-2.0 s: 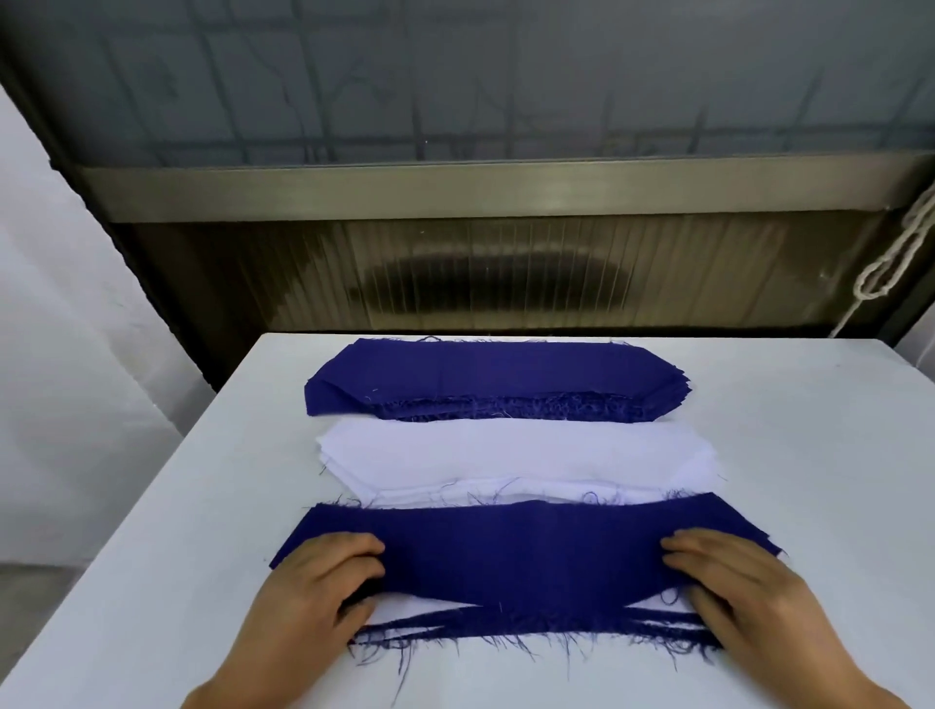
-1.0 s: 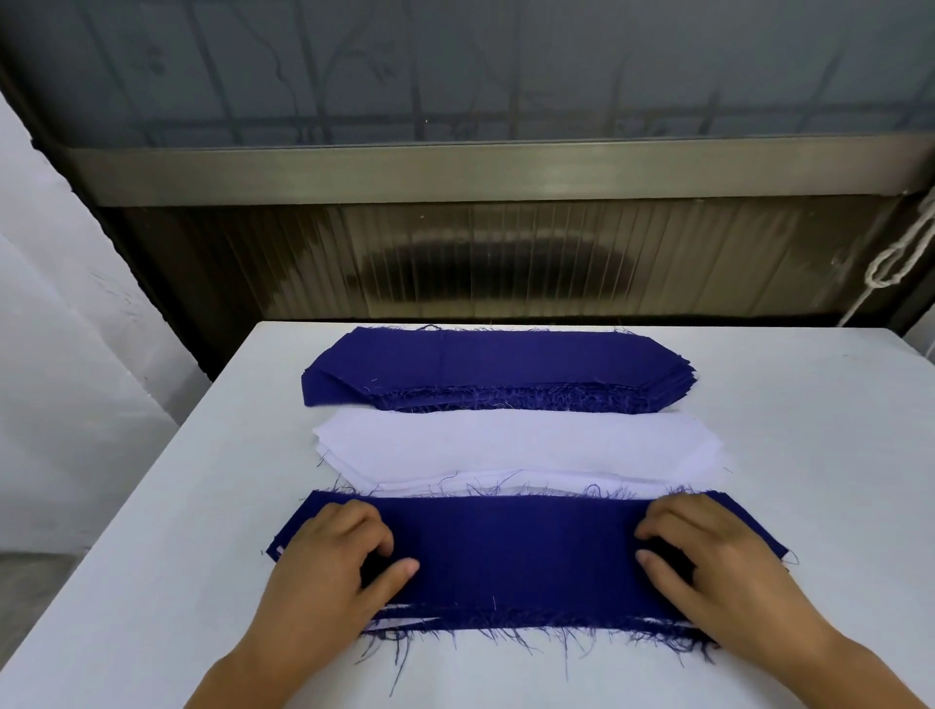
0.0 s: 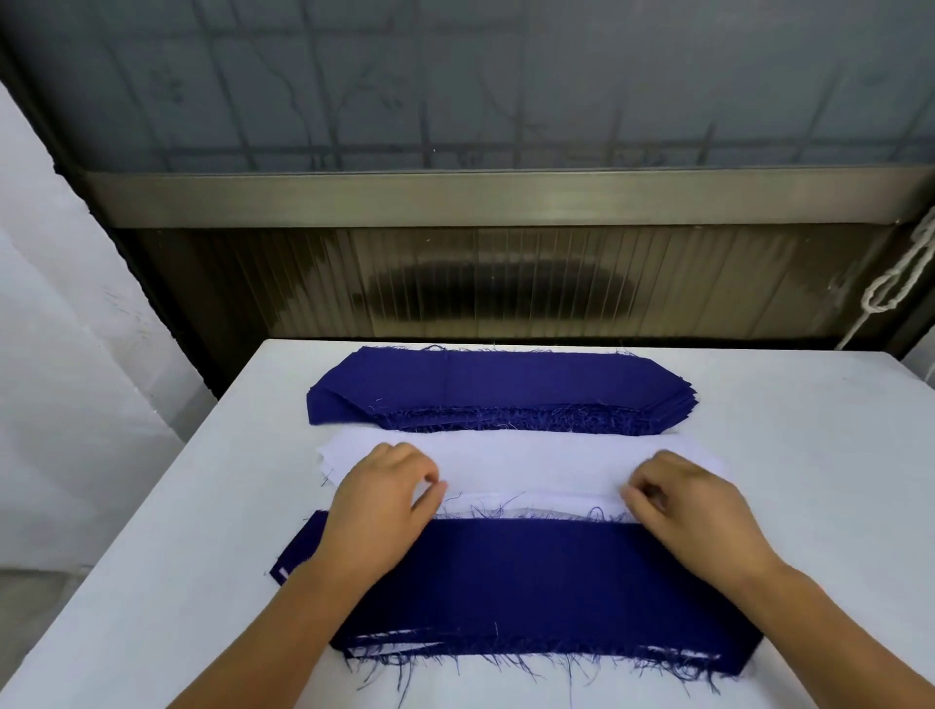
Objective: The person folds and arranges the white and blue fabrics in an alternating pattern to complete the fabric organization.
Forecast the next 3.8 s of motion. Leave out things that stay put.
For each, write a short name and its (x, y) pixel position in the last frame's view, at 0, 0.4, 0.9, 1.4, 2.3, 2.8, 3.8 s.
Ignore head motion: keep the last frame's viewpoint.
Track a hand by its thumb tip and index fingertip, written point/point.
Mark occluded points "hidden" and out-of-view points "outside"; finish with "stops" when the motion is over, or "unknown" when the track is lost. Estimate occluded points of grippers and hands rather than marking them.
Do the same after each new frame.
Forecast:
blue fabric piece: (504, 380) (504, 380) (510, 377) (509, 371) (513, 370) (511, 407) (531, 576)
left hand: (436, 488)/(430, 488) (431, 400)/(433, 393) (423, 406)/(434, 403) (444, 393)/(436, 398) (424, 379)/(427, 376) (374, 401)/(386, 389) (384, 596)/(389, 596)
right hand: (627, 492)/(638, 503) (613, 402)/(603, 389) (614, 400)/(606, 402) (604, 390)/(606, 398) (611, 395)/(604, 390) (646, 419)/(636, 418) (693, 591)/(679, 599)

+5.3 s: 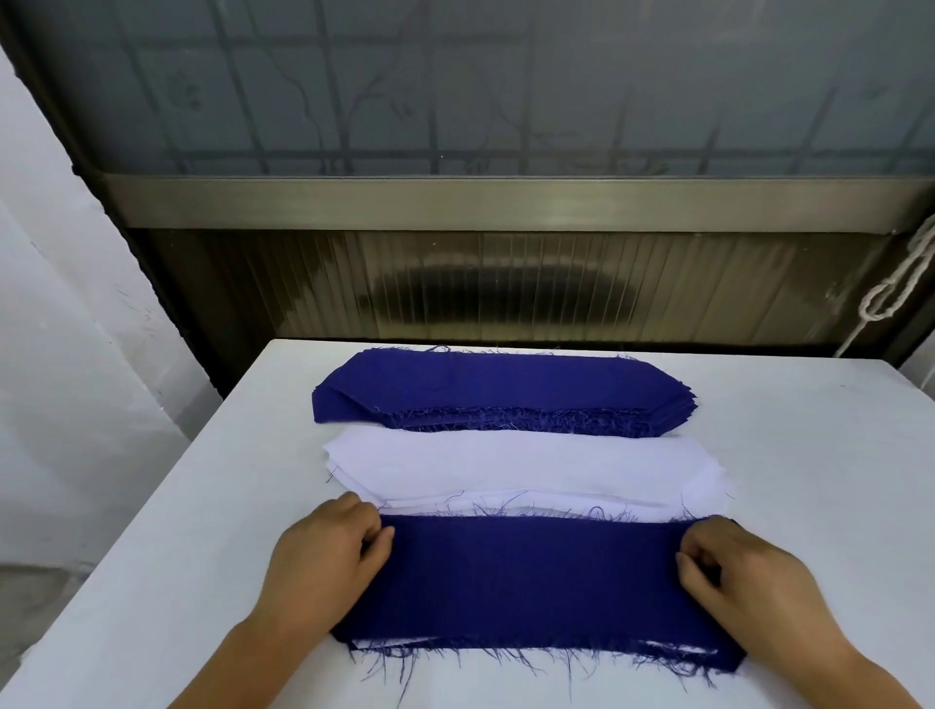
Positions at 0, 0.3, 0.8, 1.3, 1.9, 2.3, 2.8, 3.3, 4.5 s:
white fabric piece: (523, 465) (523, 465) (523, 465) (529, 460) (518, 455) (533, 571) (525, 533) (526, 574) (528, 573)
left hand: (382, 547)/(363, 554) (452, 484)/(451, 461) (467, 492)/(471, 481) (453, 474)/(441, 485) (381, 448)/(393, 451) (368, 513)/(375, 514) (370, 540)/(374, 543) (365, 610)/(371, 619) (462, 494)/(471, 488)
right hand: (685, 576)/(699, 577) (632, 494)/(624, 476) (613, 499)/(608, 487) (627, 479)/(622, 485) (646, 462)/(633, 463) (678, 537)/(668, 541) (686, 565)/(671, 568) (687, 592)/(672, 609) (629, 511)/(618, 495)

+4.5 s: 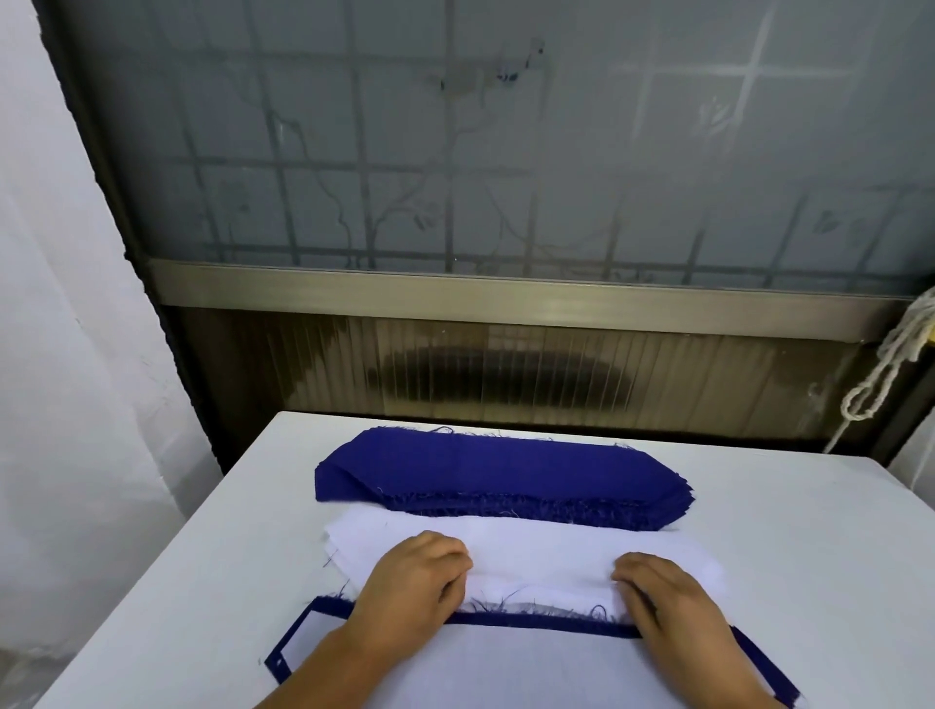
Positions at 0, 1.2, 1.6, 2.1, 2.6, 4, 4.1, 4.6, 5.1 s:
white fabric piece: (532, 554) (530, 552) (530, 605) (530, 595) (530, 681) stops
left hand: (461, 586)/(471, 580) (417, 544)/(425, 547) (392, 578)/(401, 581) (377, 572)/(383, 580) (375, 690)/(380, 694) (425, 508)/(432, 481) (433, 498)/(437, 469) (429, 470)/(433, 476) (437, 473)/(435, 477)
right hand: (631, 611)/(620, 593) (632, 569)/(631, 582) (660, 602)/(665, 619) (698, 603)/(679, 608) outside (620, 515)/(612, 492) (613, 503)/(603, 477) (616, 490)/(607, 492) (613, 485)/(607, 495)

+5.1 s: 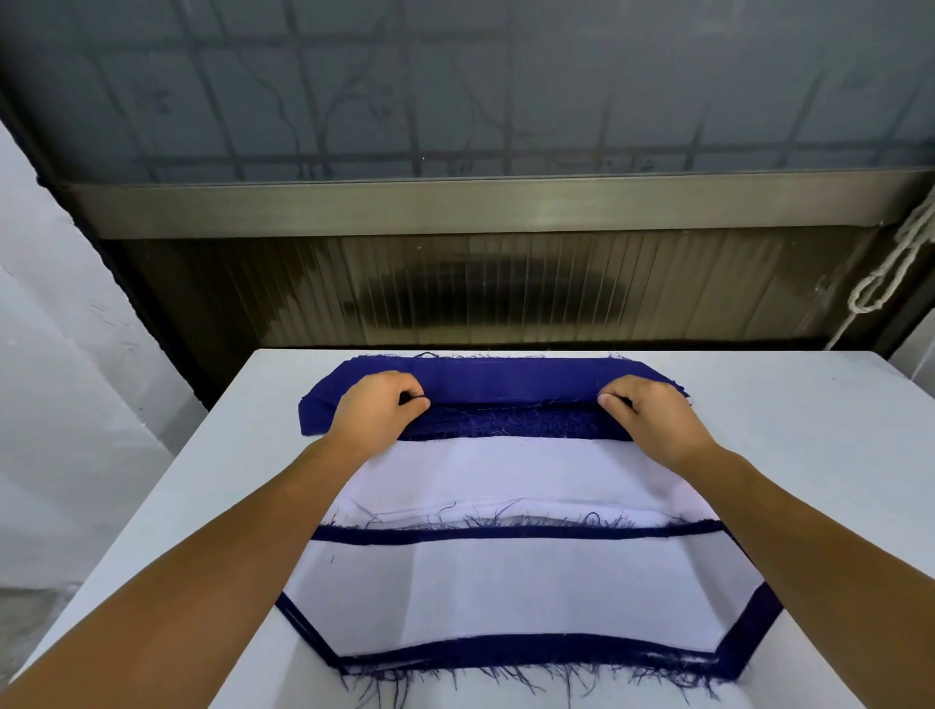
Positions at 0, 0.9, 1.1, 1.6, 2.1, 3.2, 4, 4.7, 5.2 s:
blue fabric piece: (503, 382) (503, 380) (503, 372) (515, 532) (526, 501) (525, 592) stops
left hand: (423, 398)/(422, 402) (418, 394)/(421, 387) (406, 383)/(416, 378) (380, 496)/(392, 495) (363, 510)/(371, 508) (395, 663)/(396, 632) (376, 541)/(370, 545) (420, 405)/(428, 396) (420, 389)/(422, 395)
right hand: (607, 396)/(600, 407) (596, 398)/(589, 396) (611, 366)/(599, 365) (658, 500)/(652, 508) (705, 517)/(688, 515) (654, 611)/(668, 616) (643, 531)/(651, 541) (601, 402)/(592, 402) (598, 389)/(593, 393)

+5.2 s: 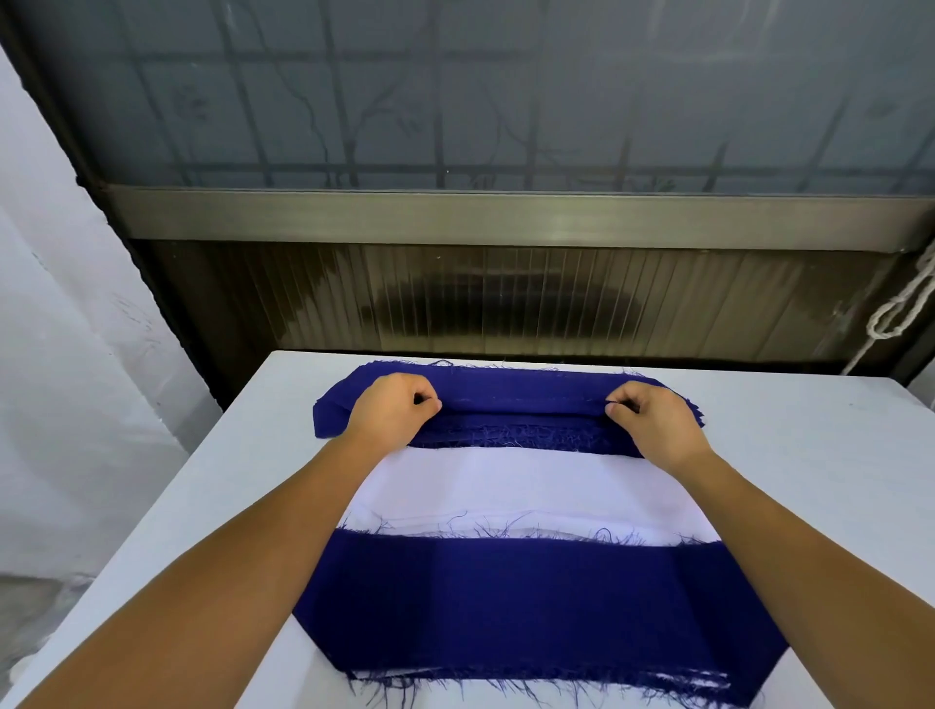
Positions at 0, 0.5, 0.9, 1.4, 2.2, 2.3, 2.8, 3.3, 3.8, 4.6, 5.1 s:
blue fabric piece: (514, 392) (517, 383) (519, 458) (532, 493) (544, 623) (543, 621) (546, 630) (545, 638) (559, 654) stops
left hand: (434, 397)/(436, 402) (412, 382)/(423, 382) (388, 428)/(402, 421) (380, 471)/(394, 462) (384, 616)/(380, 628) (381, 627)/(378, 631) (406, 647)/(375, 643) (406, 638)/(376, 637) (465, 501)/(463, 461) (452, 512)/(453, 511) (420, 498)/(429, 489)
right hand: (611, 404)/(606, 409) (623, 392)/(612, 390) (645, 451)/(635, 451) (693, 479)/(679, 485) (770, 627)/(709, 598) (786, 621)/(718, 593) (785, 637)/(721, 593) (796, 596)/(764, 605) (631, 513)/(619, 476) (635, 520)/(628, 516) (652, 501)/(636, 497)

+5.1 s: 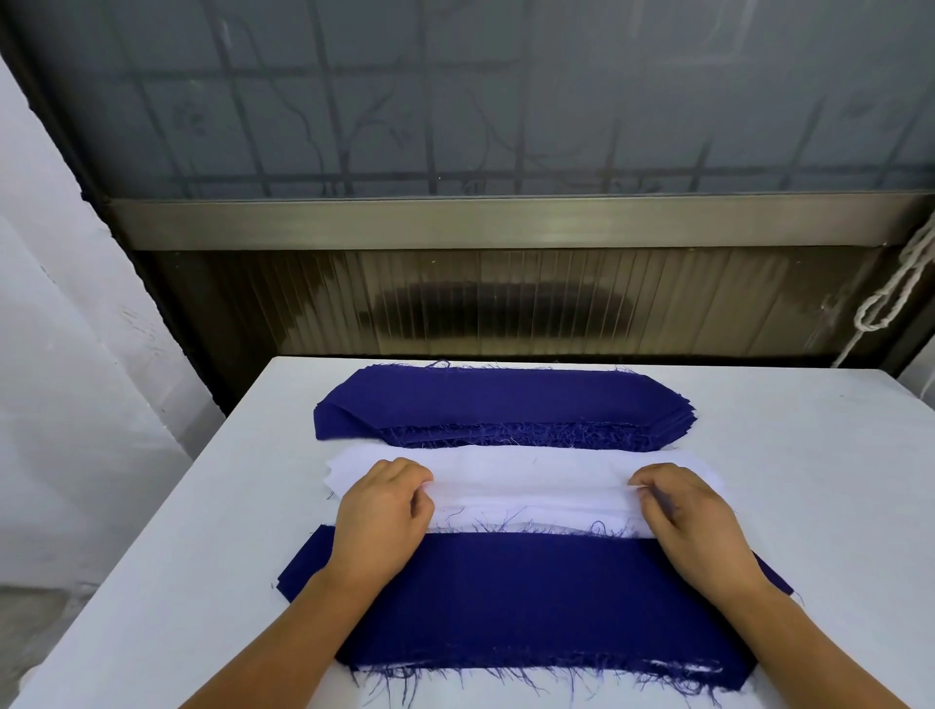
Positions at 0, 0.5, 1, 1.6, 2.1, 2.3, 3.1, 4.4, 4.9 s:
white fabric piece: (529, 474) (543, 561) (531, 518) (534, 586) stops
left hand: (418, 495)/(428, 486) (386, 534)/(394, 536) (372, 509)/(381, 511) (367, 607)/(389, 616) (416, 621)/(408, 617) (467, 579)/(468, 577) (439, 507)/(440, 474) (433, 508)/(430, 506) (415, 492)/(423, 482)
right hand: (645, 493)/(629, 490) (698, 529)/(684, 526) (707, 510)/(688, 523) (701, 597)/(680, 611) (674, 608)/(672, 608) (609, 584)/(606, 588) (618, 511)/(608, 482) (632, 508)/(627, 503) (640, 491)/(628, 487)

